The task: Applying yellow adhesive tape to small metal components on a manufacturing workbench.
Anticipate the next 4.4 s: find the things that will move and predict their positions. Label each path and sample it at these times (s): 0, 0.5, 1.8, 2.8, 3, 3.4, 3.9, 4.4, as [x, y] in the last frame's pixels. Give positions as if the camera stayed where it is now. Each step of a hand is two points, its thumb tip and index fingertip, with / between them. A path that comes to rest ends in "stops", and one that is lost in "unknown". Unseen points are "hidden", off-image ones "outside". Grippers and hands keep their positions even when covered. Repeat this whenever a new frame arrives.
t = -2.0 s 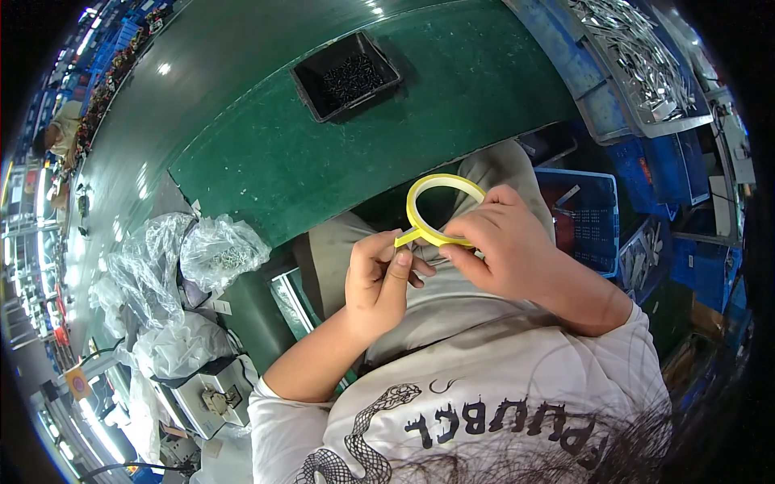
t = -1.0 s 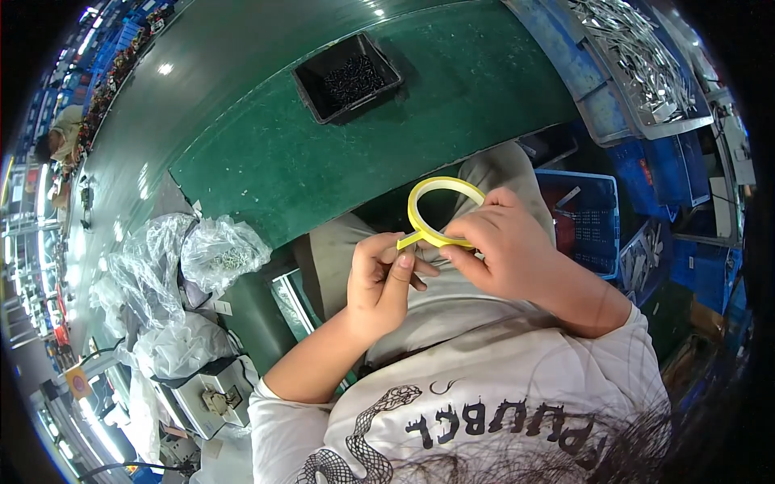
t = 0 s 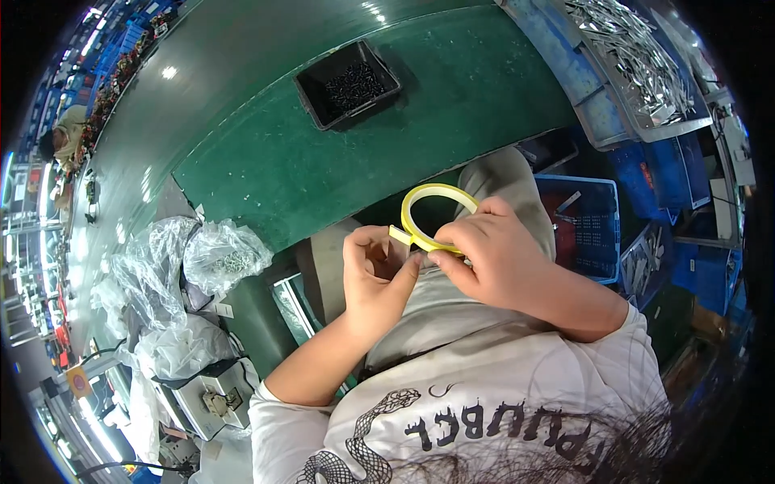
yellow tape roll: [441, 219] [439, 214] [451, 217] [436, 224] [441, 222] [478, 152] [499, 154] [455, 101]
flat metal strip: [409, 255] [412, 257] [411, 266] [408, 274] [407, 273] [410, 222] [415, 213] [407, 176]
left hand: [420, 259]/[388, 228] [415, 262]/[398, 238] [412, 272]/[414, 256] [401, 245]/[397, 246] [398, 225]/[398, 233] [388, 168]/[398, 172] [398, 169]/[407, 170] [393, 111]/[395, 122]
right hand: [438, 258]/[445, 245] [437, 255]/[442, 239] [431, 252]/[443, 236] [430, 259]/[423, 237] [452, 243]/[428, 232] [469, 169]/[439, 167] [475, 168]/[449, 167] [440, 117]/[427, 118]

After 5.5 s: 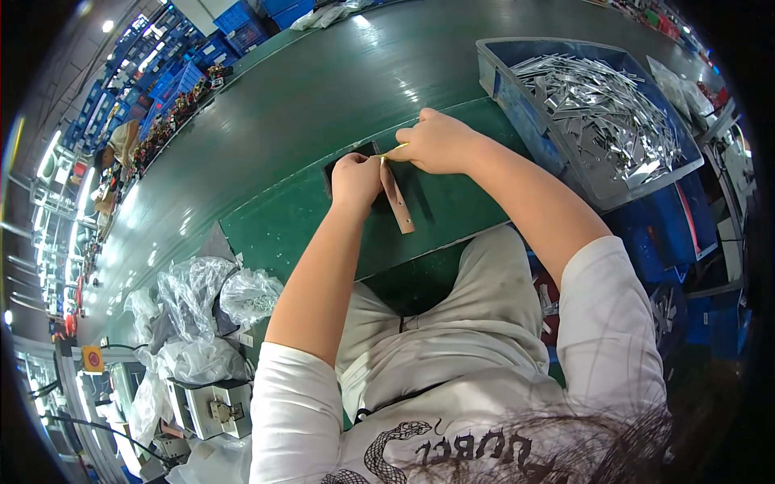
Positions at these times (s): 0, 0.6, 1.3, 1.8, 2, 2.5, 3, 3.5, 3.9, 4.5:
yellow tape roll: [401, 148] [404, 150] [406, 150] [405, 140] [422, 140] [421, 150] stops
flat metal strip: [396, 196] [397, 193] [396, 190] [397, 189] [395, 190] [381, 287] [405, 319] [413, 319] [460, 328] hidden
left hand: [378, 158]/[377, 164] [375, 159]/[375, 163] [376, 158]/[375, 163] [374, 157]/[372, 162] [373, 156]/[372, 163] [367, 239]/[366, 243] [399, 280]/[415, 275] [403, 289]/[422, 281] [455, 334]/[449, 265] [421, 314]/[413, 311]
right hand: [411, 154]/[394, 159] [414, 155]/[395, 158] [413, 157]/[396, 158] [412, 151]/[395, 151] [422, 160]/[409, 157] [438, 254]/[436, 255] [408, 340]/[405, 338] [411, 358]/[419, 351] [467, 353]/[478, 343] [627, 141]/[631, 130]

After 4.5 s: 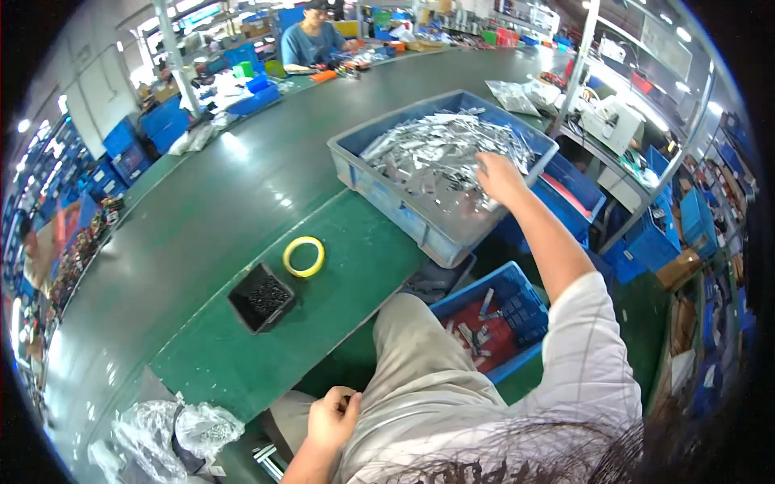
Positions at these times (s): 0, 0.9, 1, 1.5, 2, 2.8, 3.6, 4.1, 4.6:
yellow tape roll: [304, 257] [304, 257] [304, 257] [304, 257] [327, 264] [341, 361] [354, 385] [362, 383] [359, 369]
flat metal strip: hidden [437, 167] [373, 259] [289, 382] [297, 385] [318, 409] [331, 391] [320, 383] [318, 385]
left hand: [357, 397]/[350, 397] [367, 401]/[358, 381] [362, 402]/[348, 374] [293, 373]/[305, 377] [319, 376]/[315, 376] [329, 397]/[318, 381] [341, 395]/[337, 399] [346, 393]/[347, 395] [336, 386]/[338, 380]
right hand: [477, 174]/[478, 162] [470, 179]/[472, 185] [414, 262]/[416, 264] [312, 275]/[316, 271] [338, 288]/[337, 282] [366, 388]/[356, 385] [358, 393]/[344, 381] [357, 392]/[351, 390] [355, 372]/[353, 371]

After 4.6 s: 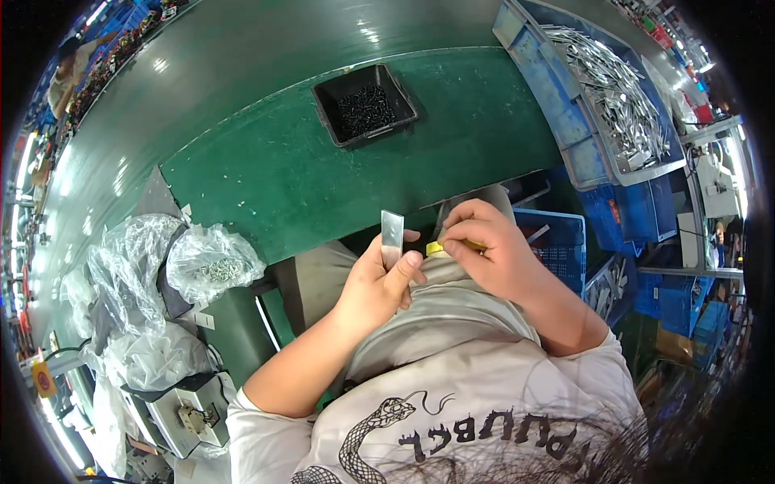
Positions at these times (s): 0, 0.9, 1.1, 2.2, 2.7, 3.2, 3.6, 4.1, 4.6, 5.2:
yellow tape roll: [460, 246] [467, 244] [469, 244] [468, 246] [469, 247] [453, 239] [455, 235] [480, 248] [492, 245] [499, 249]
flat metal strip: [392, 243] [424, 255] [425, 257] [417, 261] [418, 264] [408, 253] [406, 255] [418, 271] [419, 267] [419, 262]
left hand: [421, 255]/[416, 246] [420, 261]/[422, 285] [421, 263]/[421, 286] [425, 271]/[415, 284] [426, 285]/[413, 268] [414, 269]/[401, 232] [410, 277]/[402, 237] [420, 296]/[419, 253] [417, 293]/[417, 249] [417, 287]/[417, 242]
right hand: [450, 247]/[448, 244] [452, 245]/[450, 242] [451, 245]/[450, 242] [443, 246]/[441, 239] [449, 252]/[447, 221] [456, 263]/[451, 241] [459, 274]/[443, 257] [468, 290]/[446, 275] [473, 282]/[448, 262] [475, 283]/[451, 263]

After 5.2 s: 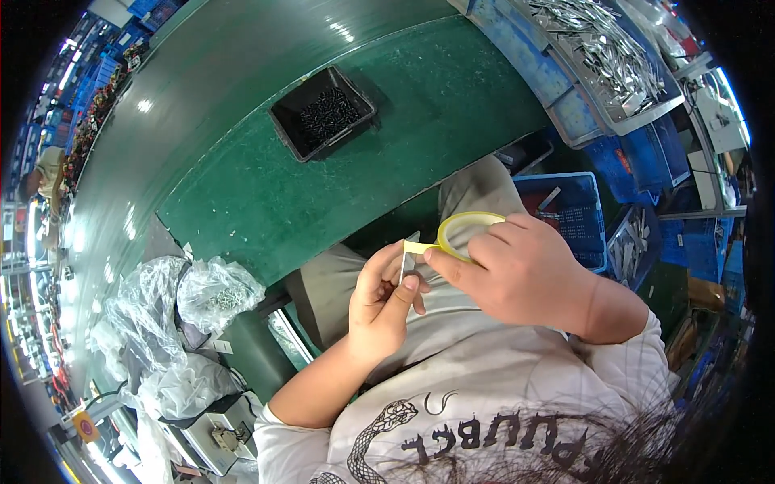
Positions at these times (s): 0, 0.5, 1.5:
flat metal strip: [407, 260] [410, 263] [411, 276]

